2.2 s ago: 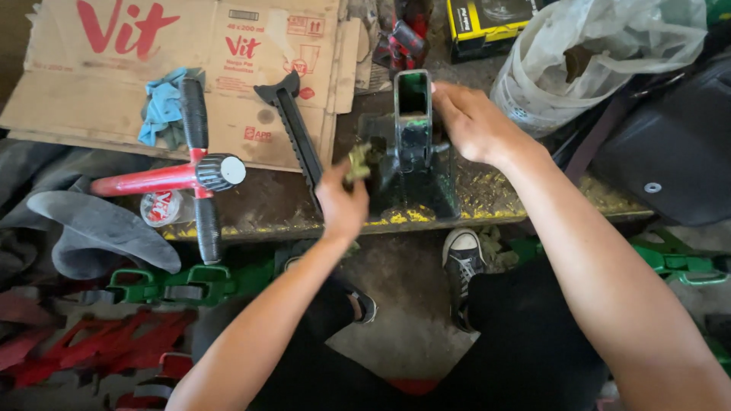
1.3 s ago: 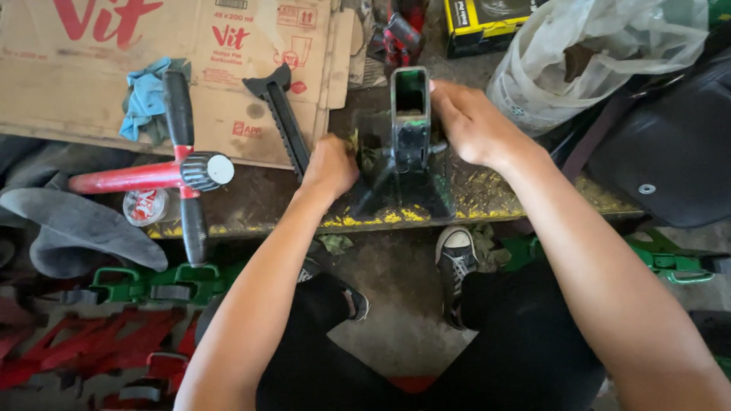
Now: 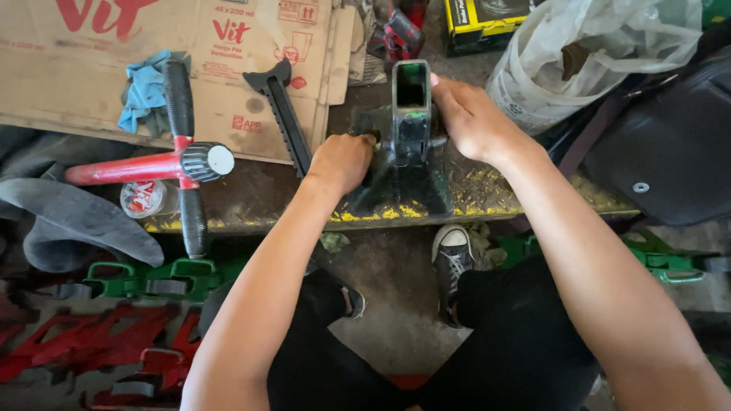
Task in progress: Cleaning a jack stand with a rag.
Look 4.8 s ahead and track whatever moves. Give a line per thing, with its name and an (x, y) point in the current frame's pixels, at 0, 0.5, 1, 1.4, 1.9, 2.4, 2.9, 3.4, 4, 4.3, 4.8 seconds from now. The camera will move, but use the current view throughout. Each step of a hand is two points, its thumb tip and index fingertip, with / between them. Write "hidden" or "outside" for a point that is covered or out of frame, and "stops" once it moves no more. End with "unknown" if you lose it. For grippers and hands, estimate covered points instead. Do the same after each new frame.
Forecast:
olive green rag: (369, 140) (355, 145) (460, 129) (495, 161) (471, 178) (470, 102) (440, 134) (433, 96) (439, 103) (462, 104) (455, 182)
left hand: (360, 152)/(361, 149) (326, 148)/(346, 156) (415, 128)/(416, 105) (518, 196)/(510, 79) (470, 182)/(498, 109) (474, 70)/(451, 37) (439, 43)/(437, 16) (422, 45)/(429, 36) (424, 47)/(429, 29) (421, 48)/(429, 34) (423, 48)/(430, 41)
right hand: (438, 82)/(426, 81) (465, 57)/(474, 33) (501, 146)/(504, 120) (502, 181)/(502, 149) (466, 200)/(470, 168) (470, 110)/(469, 85) (445, 155)/(441, 138) (441, 100)/(439, 92) (435, 94)/(426, 96) (455, 97)/(454, 99) (456, 185)/(454, 185)

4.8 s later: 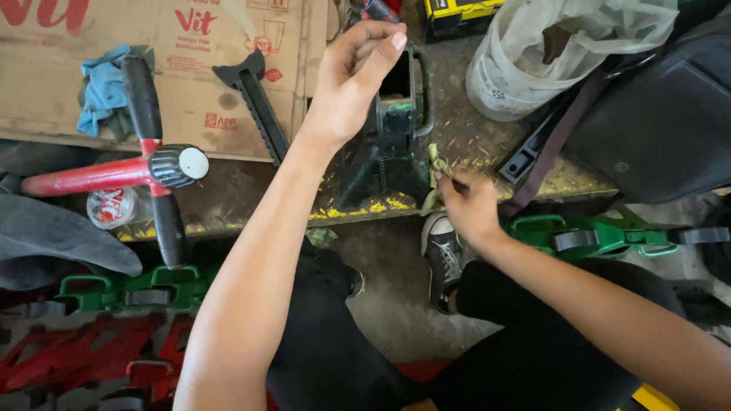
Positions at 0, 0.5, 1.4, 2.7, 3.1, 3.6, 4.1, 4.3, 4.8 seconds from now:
olive green rag: (436, 177) (418, 175) (458, 165) (365, 196) (362, 181) (354, 195) (397, 192) (409, 169) (431, 211)
left hand: (397, 46)/(404, 38) (394, 45)/(401, 38) (394, 48)/(401, 48) (394, 55)/(403, 59) (390, 53)/(399, 56) (386, 54)/(399, 54) (382, 62)/(397, 65) (378, 55)/(397, 63) (369, 51)/(396, 75)
right hand: (438, 180)/(435, 179) (422, 187)/(424, 159) (463, 174)/(486, 147) (385, 222)/(367, 206) (382, 203)/(369, 194) (378, 211)/(371, 207) (433, 204)/(412, 202) (416, 180)/(421, 167) (441, 218)/(442, 204)

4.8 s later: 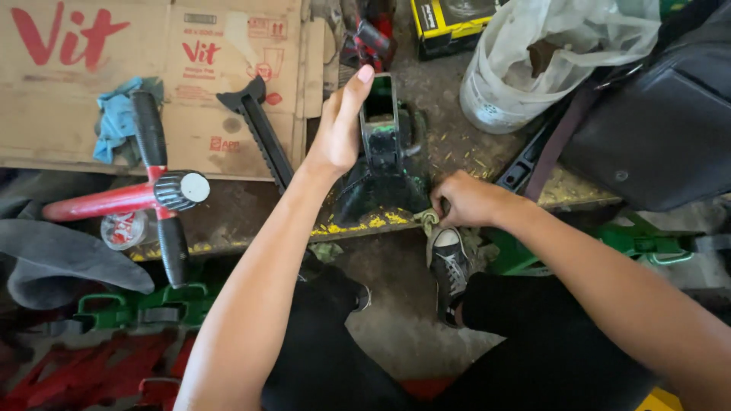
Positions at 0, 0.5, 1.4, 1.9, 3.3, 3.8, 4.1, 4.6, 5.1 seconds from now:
olive green rag: (429, 221) (411, 172) (395, 195) (394, 200) (423, 175) (408, 135) (406, 126) (409, 112) (409, 116)
left hand: (360, 73)/(387, 93) (359, 66)/(373, 76) (368, 211)/(364, 207) (380, 230)/(368, 229) (374, 207)/(365, 218) (369, 196)/(346, 189) (369, 191)/(344, 183) (372, 195)/(353, 180) (369, 192)/(354, 171)
right hand: (440, 228)/(440, 214) (414, 180)/(421, 162) (388, 204)/(385, 192) (382, 205)/(400, 198) (432, 164)/(428, 172) (402, 154)/(401, 107) (416, 103)/(398, 87) (427, 93)/(394, 87) (413, 85)/(396, 88)

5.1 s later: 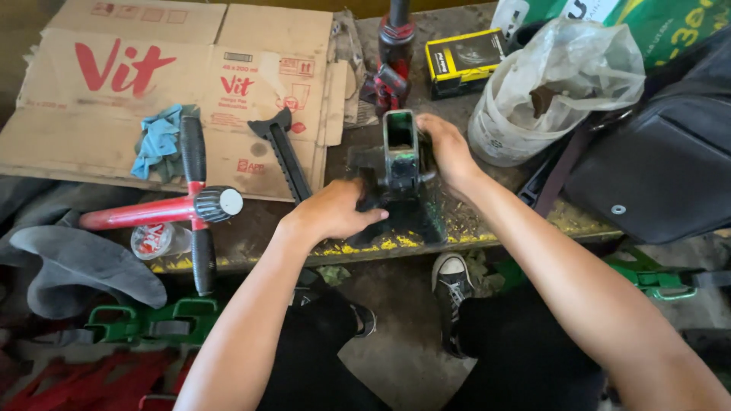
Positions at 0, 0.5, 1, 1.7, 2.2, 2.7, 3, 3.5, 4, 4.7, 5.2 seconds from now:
olive green rag: (421, 150) (421, 153) (420, 155) (430, 151) (431, 151) (439, 167) (440, 191) (446, 217) (445, 218) (428, 203) (434, 163)
left hand: (383, 217)/(369, 197) (417, 206)/(388, 133) (419, 208)/(395, 133) (411, 202)/(393, 135) (416, 204)/(400, 135) (416, 204)/(395, 132) (417, 201)/(394, 123) (413, 199)/(391, 128) (413, 201)/(383, 126) (413, 204)/(385, 131) (414, 210)/(392, 131)
right hand: (425, 122)/(409, 125) (401, 120)/(385, 127) (411, 137)/(398, 134) (431, 140)/(422, 130) (432, 147)/(424, 138) (443, 163)/(440, 148) (441, 185)/(441, 178) (444, 209)/(445, 204) (448, 230)/(445, 201) (439, 207)/(444, 198) (436, 167)/(438, 154)

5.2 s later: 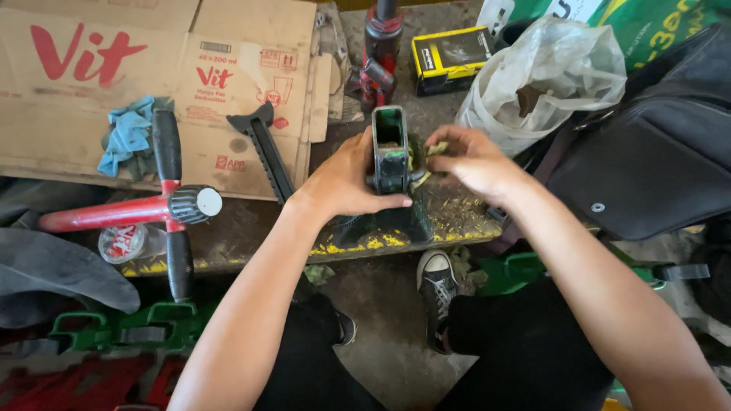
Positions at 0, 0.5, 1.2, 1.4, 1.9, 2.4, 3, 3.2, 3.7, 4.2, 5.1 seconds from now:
olive green rag: (425, 160) (433, 134) (415, 114) (416, 119) (423, 130) (455, 119) (414, 121) (394, 116) (401, 119) (409, 159) (446, 151)
left hand: (406, 206)/(385, 126) (406, 204)/(369, 93) (404, 204)/(373, 101) (404, 204)/(368, 96) (404, 203)/(370, 91) (403, 202)/(367, 94) (404, 199)/(379, 113) (404, 201)/(373, 117) (401, 200)/(370, 126) (398, 199)/(373, 135) (389, 138)/(446, 154)
right hand: (427, 163)/(428, 151) (423, 140)/(431, 121) (408, 125)/(388, 107) (410, 126)/(391, 110) (413, 156)/(410, 128) (429, 132)/(430, 115) (421, 115)/(426, 99) (404, 110)/(400, 102) (412, 89)/(392, 96) (413, 119)/(393, 93) (446, 185)/(487, 159)

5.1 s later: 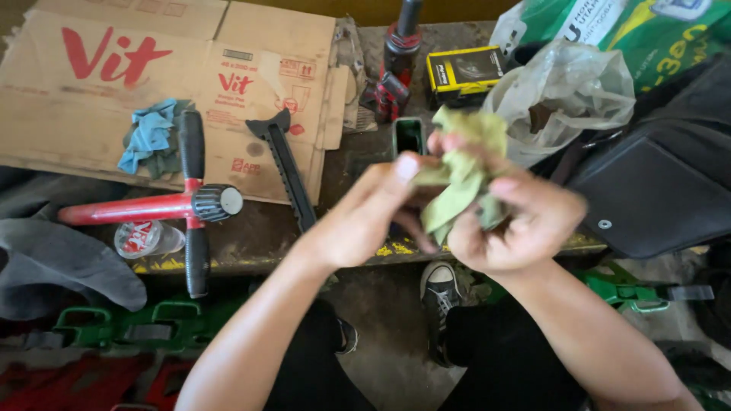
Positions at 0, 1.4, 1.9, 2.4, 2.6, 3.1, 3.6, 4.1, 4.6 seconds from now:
olive green rag: (463, 171) (361, 148) (384, 153) (382, 162) (384, 163) hidden hidden hidden hidden
left hand: (410, 158)/(461, 174) (360, 144)/(352, 130) (386, 169)/(393, 154) (375, 183)/(384, 138) (377, 182)/(385, 144) (396, 136)/(397, 120) (371, 109)/(416, 128) (369, 164)/(391, 144) (366, 147)/(382, 151)
right hand: (461, 203)/(501, 180) (406, 183)/(415, 139) (403, 173)/(412, 133) (400, 180)/(409, 131) (401, 178)/(408, 129) (409, 166)/(431, 108) (421, 147)/(429, 106) (434, 138)/(437, 110) (432, 142)/(429, 119)

